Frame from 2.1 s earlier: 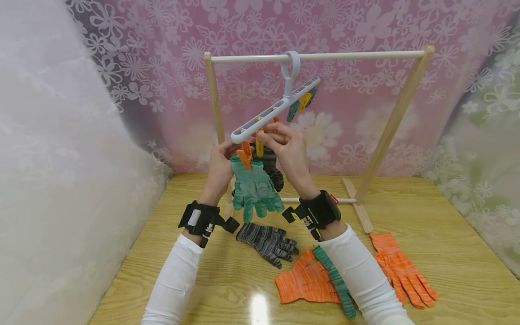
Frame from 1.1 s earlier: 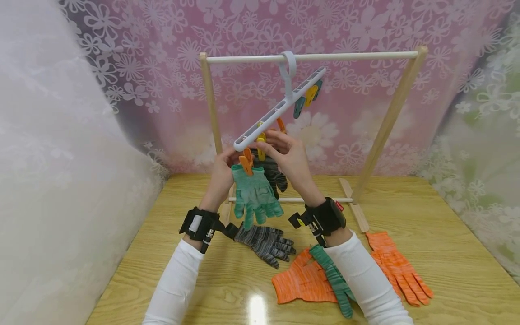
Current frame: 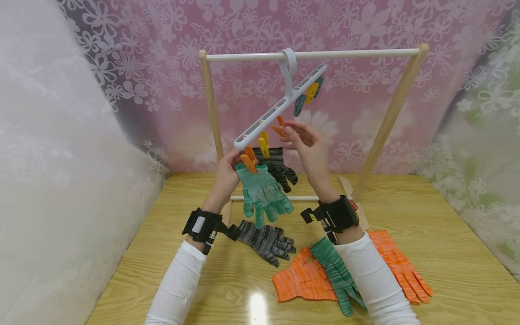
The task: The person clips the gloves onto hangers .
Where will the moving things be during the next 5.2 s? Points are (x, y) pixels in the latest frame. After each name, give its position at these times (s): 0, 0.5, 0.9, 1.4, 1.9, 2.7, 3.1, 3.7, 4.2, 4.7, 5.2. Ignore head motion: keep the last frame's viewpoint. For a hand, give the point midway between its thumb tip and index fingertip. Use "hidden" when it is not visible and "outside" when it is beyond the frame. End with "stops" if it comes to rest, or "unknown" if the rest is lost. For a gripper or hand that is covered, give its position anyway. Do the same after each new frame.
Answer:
left hand: (256, 155) (256, 156) (255, 156) (251, 159) (248, 169) (250, 200) (249, 216) (246, 231) (245, 233) (246, 230) (246, 216)
right hand: (289, 127) (286, 121) (276, 124) (279, 123) (283, 124) (286, 123) stops

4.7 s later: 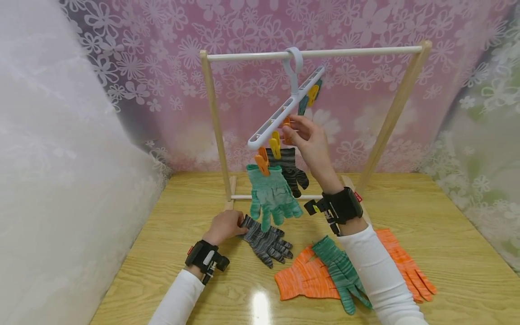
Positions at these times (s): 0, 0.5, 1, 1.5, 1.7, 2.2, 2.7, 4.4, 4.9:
gray-black striped glove: (266, 241) (263, 233) (261, 230) (256, 224) (255, 220) (247, 201) (248, 186) hidden hidden
left hand: (248, 229) (248, 215) (254, 201) (255, 191) (256, 187) (259, 176) (255, 163) unknown

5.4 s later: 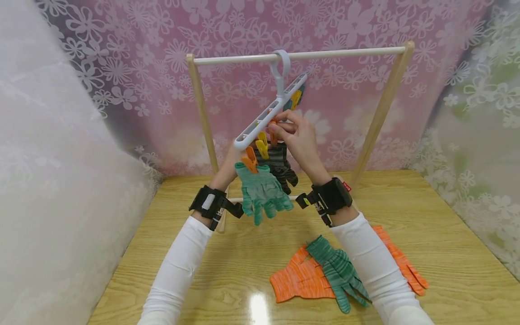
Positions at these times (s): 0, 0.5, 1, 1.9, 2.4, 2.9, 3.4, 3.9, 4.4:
left hand: (262, 144) (262, 147) (263, 142) (264, 135) (258, 143) (238, 144) (218, 146) (218, 147) (268, 143)
right hand: (274, 124) (274, 124) (275, 124) (275, 124) (277, 126) (281, 134) (280, 144) (277, 151) (278, 161)

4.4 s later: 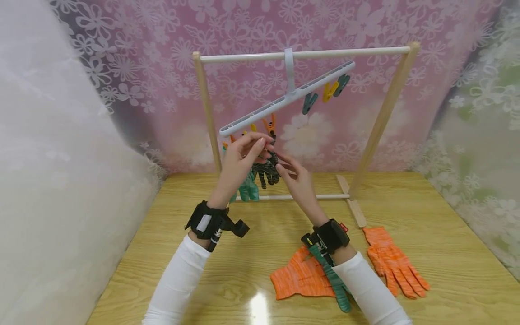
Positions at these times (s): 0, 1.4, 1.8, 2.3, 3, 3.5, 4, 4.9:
gray-black striped glove: (272, 154) (275, 142) stops
darker green knit glove: (333, 278) (333, 278) (333, 278) (333, 278) (333, 278) (333, 278) (337, 268) (333, 244)
orange knit glove: (303, 274) (303, 274) (303, 274) (303, 274) (303, 274) (303, 274) (303, 274) (300, 238)
left hand: (272, 141) (321, 103) (329, 107) (332, 114) (335, 117) (320, 118) (313, 124) (309, 124)
right hand: (281, 160) (323, 168) (324, 169) (327, 170) (328, 181) (323, 228) (324, 256) (322, 227)

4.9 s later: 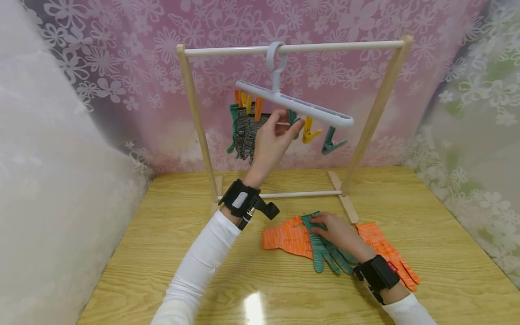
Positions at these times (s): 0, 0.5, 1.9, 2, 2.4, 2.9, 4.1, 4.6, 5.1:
darker green knit glove: (326, 244) (325, 238) (313, 220) (312, 215) (303, 195) (292, 175) (290, 168) stops
right hand: (314, 225) (318, 213) (311, 192) (311, 188) (309, 173) (301, 152) (300, 141) stops

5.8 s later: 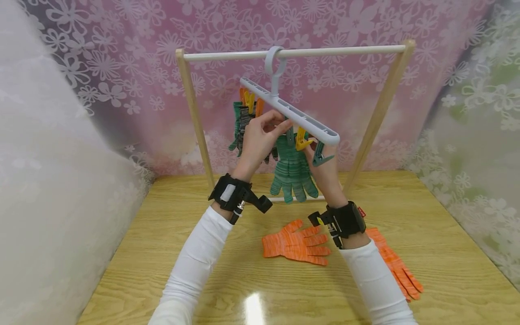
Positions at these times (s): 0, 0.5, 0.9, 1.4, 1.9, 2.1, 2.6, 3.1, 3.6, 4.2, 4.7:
darker green knit glove: (292, 168) (293, 168) (290, 169) (293, 170) (294, 168) (296, 168) (301, 178) (300, 179) (295, 173) stops
left hand: (294, 124) (294, 124) (293, 128) (294, 139) (280, 142) (279, 136) (312, 137) (314, 135) (312, 135) (310, 138) (308, 141)
right hand: (306, 134) (307, 133) (304, 138) (305, 150) (303, 165) (303, 169) (299, 171) (296, 189) (285, 216) (272, 239) (271, 241)

